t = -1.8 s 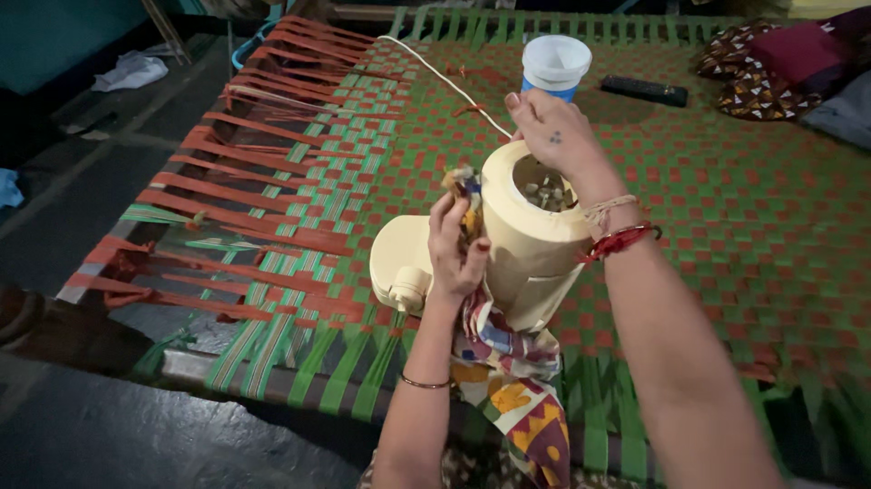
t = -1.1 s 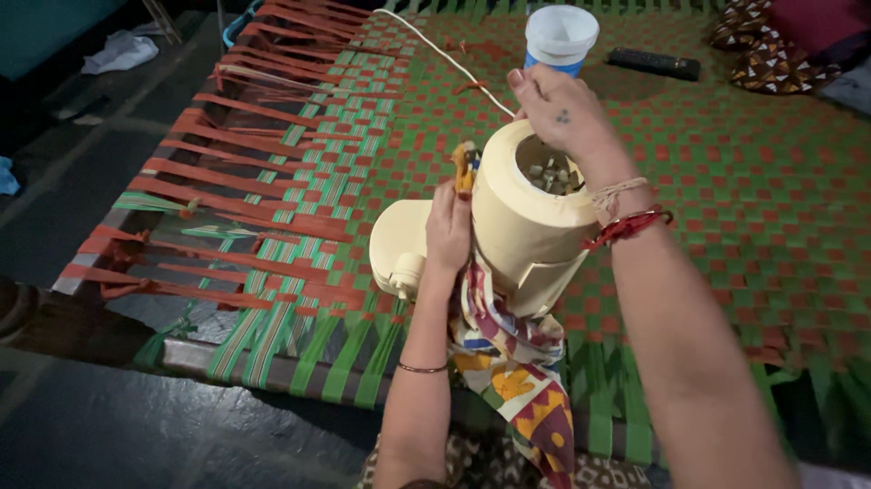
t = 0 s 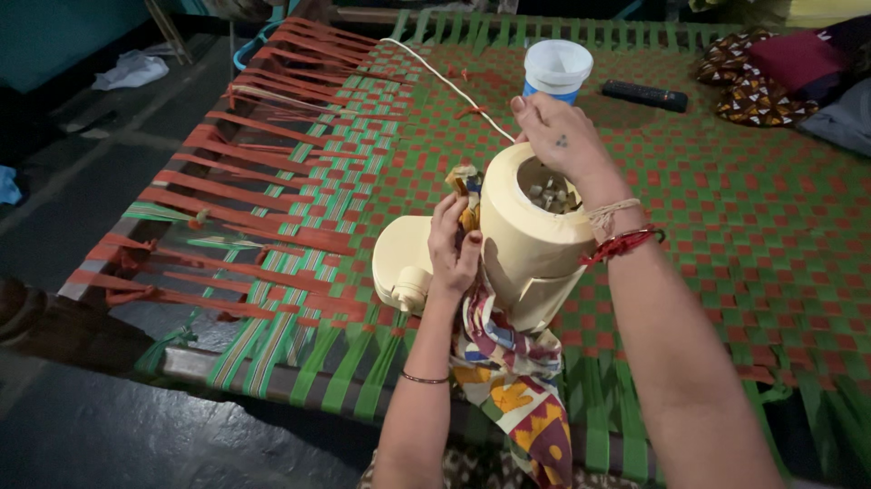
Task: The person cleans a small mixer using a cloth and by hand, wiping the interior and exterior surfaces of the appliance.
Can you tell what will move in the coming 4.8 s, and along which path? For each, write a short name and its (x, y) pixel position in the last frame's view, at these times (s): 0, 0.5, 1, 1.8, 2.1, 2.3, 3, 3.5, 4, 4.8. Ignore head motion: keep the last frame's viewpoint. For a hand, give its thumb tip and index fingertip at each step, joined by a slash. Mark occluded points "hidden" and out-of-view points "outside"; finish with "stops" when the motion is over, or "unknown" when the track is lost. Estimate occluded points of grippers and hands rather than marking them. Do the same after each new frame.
left hand: (478, 229)/(462, 198) (466, 211)/(467, 197) (460, 212)/(465, 207) (470, 220)/(464, 200) (465, 210)/(467, 201) (465, 210)/(469, 210) (468, 217)/(465, 200) (480, 228)/(464, 199) (466, 207)/(467, 201) (467, 206)/(469, 210)

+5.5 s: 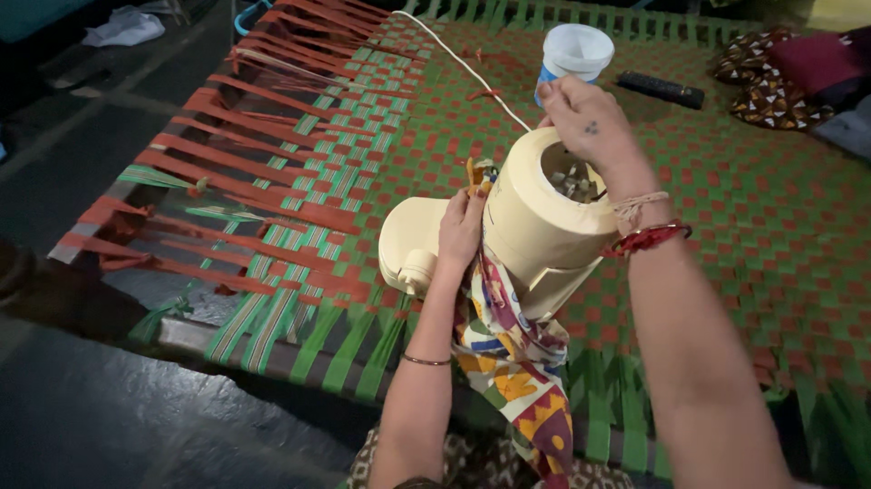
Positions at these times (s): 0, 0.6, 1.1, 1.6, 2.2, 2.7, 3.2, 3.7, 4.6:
multicoloured patterned cloth: (508, 346) (509, 349) (509, 348) (528, 350) (513, 346) (518, 346) (530, 349) (521, 348) (519, 346)
cream mixer base with cord: (527, 236) (528, 240) (527, 239) (551, 250) (529, 237) (532, 240) (551, 252) (531, 238) (532, 238)
left hand: (480, 191)/(482, 194) (480, 192)/(482, 191) (479, 192)/(482, 190) (545, 250)/(523, 214) (480, 191)/(484, 192) (497, 208)/(482, 181) (548, 257)/(533, 222) (490, 203)/(488, 184) (504, 217)/(481, 182)

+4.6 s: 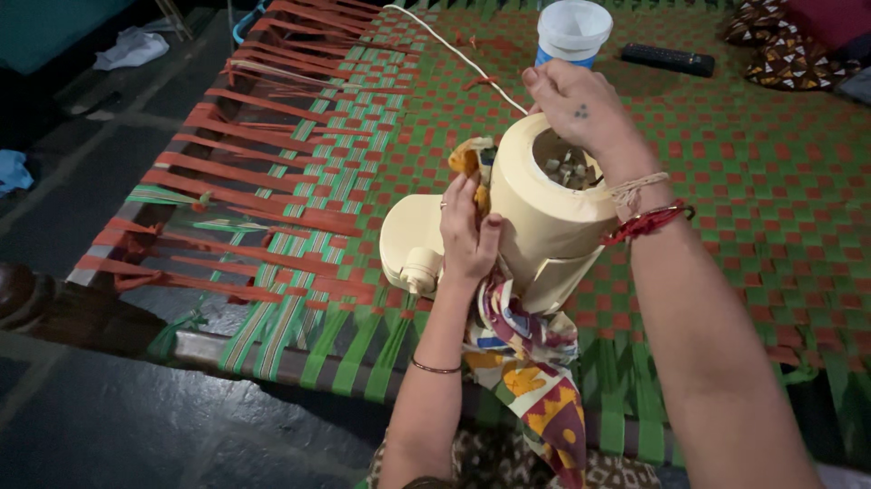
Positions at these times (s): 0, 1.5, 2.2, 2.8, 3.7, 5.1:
cream mixer base with cord: (528, 230) (549, 236) (524, 232) (527, 230) (529, 229) (544, 234)
left hand: (497, 211)/(472, 177) (539, 247)/(529, 202) (461, 191)/(480, 180) (502, 218)/(483, 175) (510, 238)/(486, 172) (542, 258)/(516, 205)

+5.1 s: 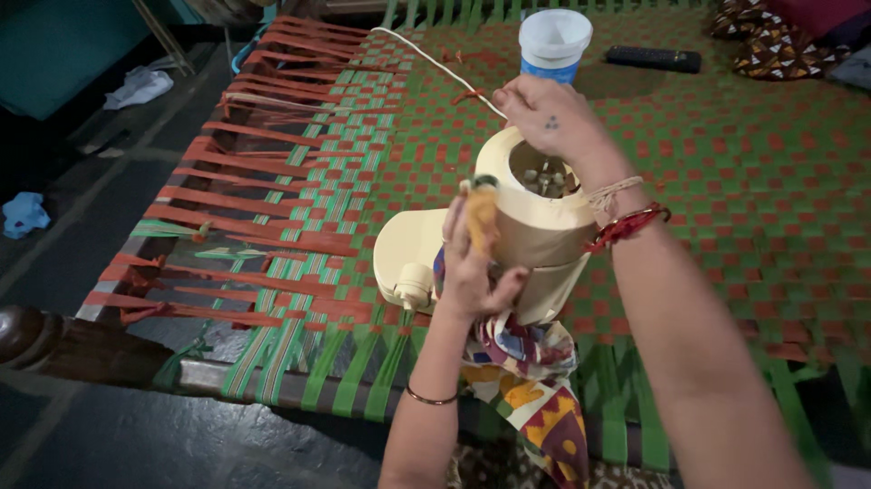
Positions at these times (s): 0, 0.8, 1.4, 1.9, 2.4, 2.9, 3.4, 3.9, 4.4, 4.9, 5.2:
multicoloured patterned cloth: (523, 353) (508, 352) (597, 251) (608, 303) (610, 281) (594, 310) (584, 299) (578, 328) (561, 323) (568, 334) (569, 341)
cream mixer base with cord: (528, 243) (514, 212) (504, 229) (503, 241) (507, 244) (509, 243) (498, 243) stops
left hand: (524, 267)/(495, 217) (435, 284)/(429, 205) (509, 238)/(471, 187) (537, 261)/(462, 193) (537, 262)/(470, 196) (507, 252)/(465, 190) (346, 254)/(355, 195) (328, 259)/(347, 207) (362, 233)/(376, 199) (348, 237)/(372, 202) (345, 236)/(372, 205)
right hand: (497, 95)/(506, 95) (465, 269)/(446, 212) (722, 123)/(735, 85) (543, 120)/(524, 103) (561, 131)/(547, 118) (582, 274)/(583, 244) (488, 297)/(468, 272) (414, 268)/(416, 263) (410, 230)/(412, 206) (442, 296)/(448, 280) (466, 328)/(461, 305)

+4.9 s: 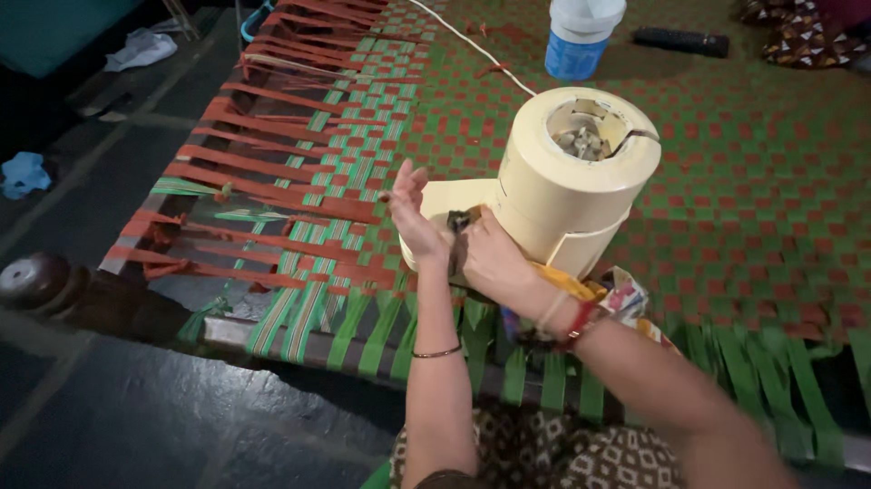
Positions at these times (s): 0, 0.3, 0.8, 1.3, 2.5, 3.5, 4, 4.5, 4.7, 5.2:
multicoloured patterned cloth: (599, 299) (605, 303) (603, 302) (592, 303) (542, 293) (598, 316) (580, 320) (583, 316) (580, 309) (625, 278)
cream mixer base with cord: (542, 208) (542, 208) (542, 208) (542, 208) (565, 179) (554, 209) (554, 205) (555, 205) (550, 204) (546, 209)
left hand: (384, 194)/(405, 162) (380, 194)/(404, 166) (366, 210)/(380, 174) (378, 205)/(396, 172) (492, 188)/(506, 164) (531, 212)/(495, 156) (524, 212)/(490, 154) (526, 210)/(494, 155) (526, 210)/(493, 156) (534, 216)/(496, 158)
right hand: (473, 258)/(479, 243) (501, 287)/(496, 265) (440, 229)/(443, 226) (439, 199)/(432, 177) (503, 173)/(498, 151) (630, 219)/(613, 213) (579, 265)/(601, 233) (591, 250)/(592, 227) (611, 229)/(637, 196) (659, 102)/(652, 85)

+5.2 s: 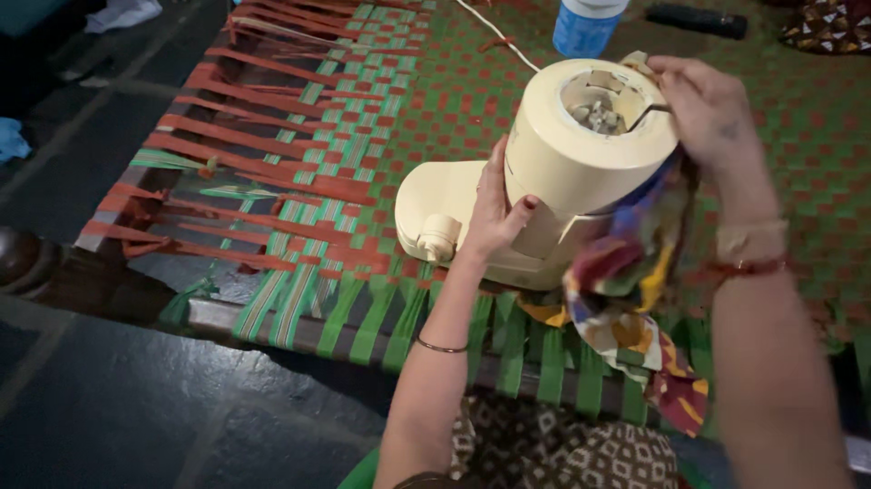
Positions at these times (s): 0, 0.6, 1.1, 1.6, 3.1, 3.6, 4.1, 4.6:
multicoloured patterned cloth: (629, 265) (643, 251) (615, 293) (640, 281) (593, 265) (589, 268) (552, 274) (523, 286)
left hand: (539, 199)/(501, 137) (537, 197)/(498, 137) (537, 195)/(500, 134) (511, 181)/(498, 137) (519, 185)/(505, 142) (527, 152)/(519, 116) (512, 106)/(524, 103) (456, 157)/(453, 153)
right hand: (675, 81)/(667, 64) (637, 54)/(625, 41) (642, 195)/(634, 171) (545, 253)/(540, 224) (574, 43)/(589, 60) (567, 48)/(581, 55) stops

